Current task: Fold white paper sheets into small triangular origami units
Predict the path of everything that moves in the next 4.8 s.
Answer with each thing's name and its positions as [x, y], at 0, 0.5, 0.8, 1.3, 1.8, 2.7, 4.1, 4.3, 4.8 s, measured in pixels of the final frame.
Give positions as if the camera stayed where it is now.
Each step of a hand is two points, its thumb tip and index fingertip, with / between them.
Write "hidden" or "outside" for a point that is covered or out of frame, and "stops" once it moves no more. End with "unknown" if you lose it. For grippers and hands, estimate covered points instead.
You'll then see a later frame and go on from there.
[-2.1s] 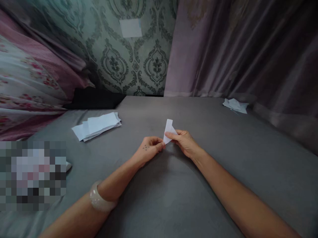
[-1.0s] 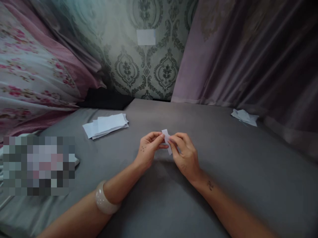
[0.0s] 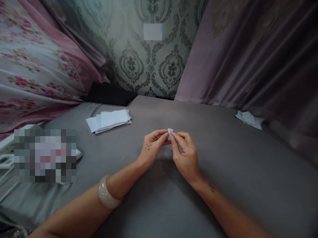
right hand: [174, 140]/[170, 131] [177, 137]/[172, 136] [176, 137]/[172, 137] [179, 137]/[179, 132] [176, 143]/[168, 133] [176, 137]/[173, 135] [175, 138]/[176, 136] [176, 137]/[178, 134] [173, 142]/[174, 138]

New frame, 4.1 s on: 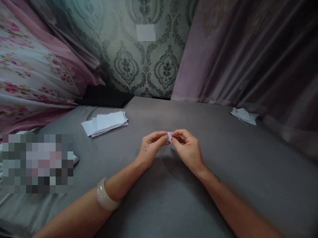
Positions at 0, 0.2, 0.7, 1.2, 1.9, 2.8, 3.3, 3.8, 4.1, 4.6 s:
folded white paper: [170, 136] [170, 136] [166, 138] [163, 137] [169, 133] [167, 145] [168, 147] [167, 149] [164, 150] [163, 152]
left hand: [169, 137]/[169, 134] [169, 137]/[170, 135] [169, 138]/[168, 137] [165, 138]/[165, 135] [169, 136]/[169, 134] [166, 134]/[168, 135] [167, 135]/[167, 135] [165, 136]/[165, 138] stops
right hand: [172, 137]/[172, 136] [172, 137]/[174, 133] [170, 141]/[170, 138] [170, 143]/[161, 139] [173, 137]/[168, 136] [169, 137]/[166, 141] [164, 140]/[166, 140] [166, 139]/[166, 136] [168, 141]/[162, 137] [170, 149]/[163, 140]

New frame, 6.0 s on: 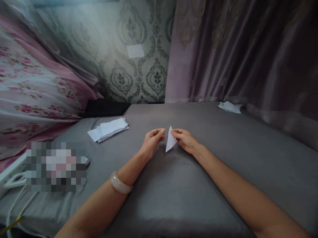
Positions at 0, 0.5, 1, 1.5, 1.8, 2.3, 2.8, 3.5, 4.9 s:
folded white paper: [171, 139] [172, 137] [171, 138] [165, 139] [161, 134] [162, 135] [163, 136] [169, 139] [165, 138]
left hand: [166, 131]/[167, 131] [171, 134]/[171, 135] [171, 138]/[170, 136] [168, 143]/[172, 142] [162, 140]/[165, 130] [161, 137]/[166, 131] [160, 138]/[165, 131] [168, 145]/[171, 131] [167, 134]/[165, 137]
right hand: [170, 132]/[171, 133] [173, 129]/[173, 131] [172, 131]/[171, 131] [165, 136]/[163, 135] [162, 139]/[165, 133] [167, 138]/[166, 137] [169, 134]/[167, 133] [170, 132]/[169, 133] [164, 138]/[163, 141]

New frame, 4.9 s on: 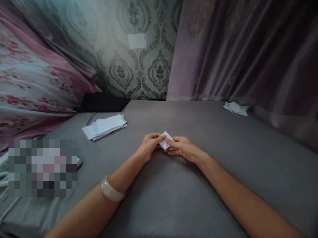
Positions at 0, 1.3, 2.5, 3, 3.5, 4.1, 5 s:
right hand: [164, 140]/[163, 143] [174, 138]/[175, 136] [176, 143]/[169, 141] [175, 136]/[173, 139] [174, 135]/[175, 138] [176, 135]/[176, 137] [173, 136]/[174, 137]

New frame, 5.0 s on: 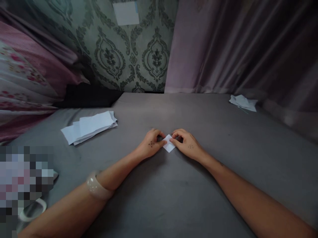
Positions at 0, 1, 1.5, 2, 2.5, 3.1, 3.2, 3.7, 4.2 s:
folded white paper: [169, 143] [167, 136] [169, 134] [168, 140] stops
left hand: [166, 141]/[165, 139] [171, 136]/[168, 140] [165, 136]/[167, 137] [166, 145]/[164, 146] [162, 139]/[162, 143] [161, 139]/[159, 140] [161, 138]/[164, 137] [160, 149]/[161, 151] [162, 140]/[159, 146]
right hand: [171, 139]/[172, 140] [171, 135]/[170, 133] [173, 136]/[172, 133] [174, 144]/[172, 146] [172, 138]/[172, 142] [171, 138]/[174, 141] [172, 138]/[174, 139] [177, 145]/[167, 143] [172, 141]/[173, 144]

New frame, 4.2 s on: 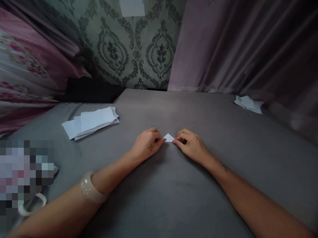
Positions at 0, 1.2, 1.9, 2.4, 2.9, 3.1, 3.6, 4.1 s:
folded white paper: [169, 138] [172, 137] [173, 143] [177, 140] [175, 137] [170, 131] [168, 131] [173, 133]
left hand: [165, 139]/[160, 145] [167, 139]/[168, 135] [174, 141]/[171, 142] [175, 141]/[172, 141] [173, 139]/[170, 140] [169, 135]/[168, 134] [168, 134]/[166, 134] [172, 138]/[171, 138]
right hand: [174, 140]/[175, 143] [174, 140]/[174, 137] [179, 131]/[173, 132] [176, 133]/[174, 134] [183, 127]/[177, 127] [179, 132]/[175, 129] [178, 138]/[169, 131] [175, 133]/[173, 133]

